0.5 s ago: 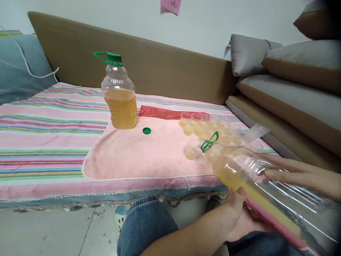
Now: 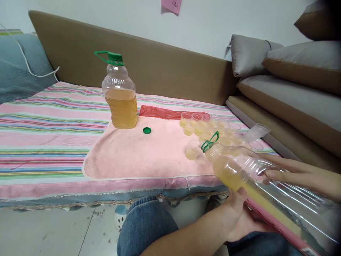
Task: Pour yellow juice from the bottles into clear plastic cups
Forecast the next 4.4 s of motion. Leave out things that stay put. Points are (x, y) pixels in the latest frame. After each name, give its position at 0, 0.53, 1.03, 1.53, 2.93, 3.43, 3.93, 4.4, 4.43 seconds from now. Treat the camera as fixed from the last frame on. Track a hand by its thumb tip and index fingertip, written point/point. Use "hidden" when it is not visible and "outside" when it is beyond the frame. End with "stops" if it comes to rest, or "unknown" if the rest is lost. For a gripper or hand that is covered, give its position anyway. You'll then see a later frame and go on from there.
uncapped clear juice bottle with green handle: (272, 191) (272, 190) (272, 190) (269, 188) (158, 139) (122, 121) (117, 123) (115, 117) (115, 117)
left hand: (242, 191)/(270, 184) (241, 192)/(272, 185) (241, 194)/(273, 186) (238, 185)/(261, 182) (128, 143)/(129, 137) (108, 150)/(100, 145) (125, 149)/(110, 145) (176, 151)/(166, 140) (180, 152)/(170, 140)

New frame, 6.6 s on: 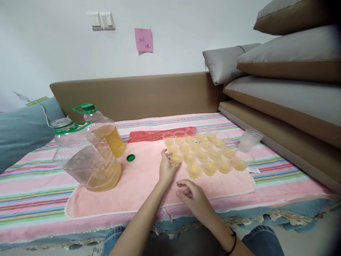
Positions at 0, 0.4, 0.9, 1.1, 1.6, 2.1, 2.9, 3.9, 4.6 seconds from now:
clear plastic cup: hidden hidden hidden hidden (248, 136) (249, 136) (186, 169) hidden (173, 179)
left hand: (179, 163)/(168, 150) (178, 162)/(167, 149) (174, 164)/(169, 157) (173, 165)/(175, 168) (160, 167)/(161, 163) (160, 165)/(157, 159) (161, 172)/(160, 165) (117, 177)/(114, 167) (49, 180)/(58, 178)
right hand: (179, 192)/(176, 185) (179, 192)/(176, 185) (199, 179)/(197, 176) (252, 158)/(248, 156) (248, 132)/(258, 123) (248, 131)/(260, 118) (190, 171)/(187, 138) (137, 179)/(140, 152) (81, 181)/(111, 143)

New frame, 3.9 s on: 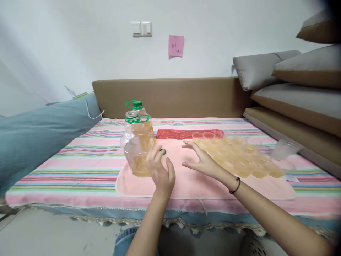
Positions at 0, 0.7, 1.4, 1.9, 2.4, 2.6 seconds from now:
uncapped clear juice bottle with green handle: (139, 146) (137, 148) (183, 160) (281, 227) (324, 255) (323, 254)
left hand: (169, 160)/(167, 151) (111, 157)/(114, 157) (161, 164)/(166, 150) (260, 234)/(246, 183) (285, 241)/(272, 209) (278, 234)/(273, 209)
right hand: (184, 164)/(185, 143) (134, 161)/(152, 133) (190, 164)/(200, 133) (289, 213)/(279, 170) (316, 232)/(298, 186) (310, 225)/(291, 185)

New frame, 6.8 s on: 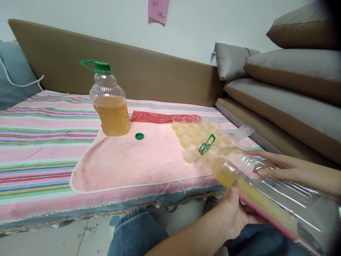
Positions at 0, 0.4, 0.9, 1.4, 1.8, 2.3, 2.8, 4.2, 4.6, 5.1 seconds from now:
uncapped clear juice bottle with green handle: (272, 193) (271, 193) (271, 193) (272, 193) (272, 193) (272, 193) (264, 188) (111, 131) (99, 131) (98, 128)
left hand: (236, 181)/(256, 180) (234, 182)/(254, 180) (234, 181)/(256, 180) (235, 182)/(255, 180) (235, 182)/(254, 180) (235, 181)/(255, 179) (232, 168)/(235, 169) (77, 134)/(75, 137) (75, 138)/(65, 139) (169, 147)/(167, 140)

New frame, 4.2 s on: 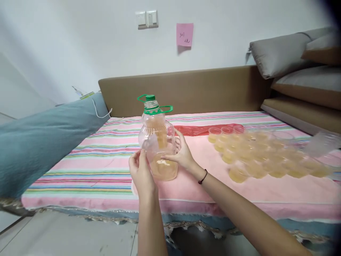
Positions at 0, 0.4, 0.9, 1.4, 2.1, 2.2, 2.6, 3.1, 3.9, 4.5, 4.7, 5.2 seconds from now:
uncapped clear juice bottle with green handle: (159, 144) (151, 144) stops
clear plastic cup: hidden hidden hidden hidden hidden hidden (325, 135) (320, 136) outside (221, 157) (213, 161) (214, 164)
left hand: (143, 149)/(140, 151) (141, 151)/(134, 152) (217, 161)/(213, 153) (240, 173)/(237, 168) (242, 169)/(236, 165) (242, 164)/(233, 162) (241, 155)/(226, 156) (234, 150)/(221, 152) (228, 149)/(217, 151) (205, 155)/(200, 149) (202, 160)/(197, 152) (207, 168)/(201, 156)
right hand: (159, 159)/(173, 127) (150, 163)/(164, 129) (239, 192)/(230, 182) (252, 187)/(244, 178) (290, 179)/(279, 177) (329, 163)/(315, 162) (333, 128)/(340, 119) (323, 132)/(331, 115) (340, 111)/outside (223, 163)/(206, 133) (215, 170)/(200, 143) (241, 156)/(237, 131)

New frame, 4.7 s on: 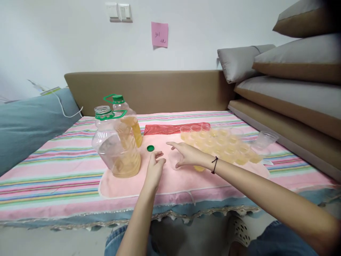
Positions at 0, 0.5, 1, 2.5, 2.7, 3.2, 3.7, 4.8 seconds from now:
uncapped clear juice bottle with green handle: (117, 145) (117, 145) (117, 145) (135, 147) (170, 154) (247, 190) (256, 204) (251, 198)
left hand: (165, 159)/(162, 152) (171, 166)/(167, 155) (179, 170)/(169, 154) (100, 154)/(119, 150) (132, 155)/(148, 150) (227, 202)/(210, 160) (221, 192)/(212, 166) (213, 190)/(223, 176)
right hand: (177, 167)/(166, 144) (190, 154)/(189, 133) (206, 177)/(207, 172) (129, 160)/(146, 131) (170, 163)/(176, 132) (249, 186)/(247, 153) (241, 194)/(239, 159) (229, 187)/(228, 156)

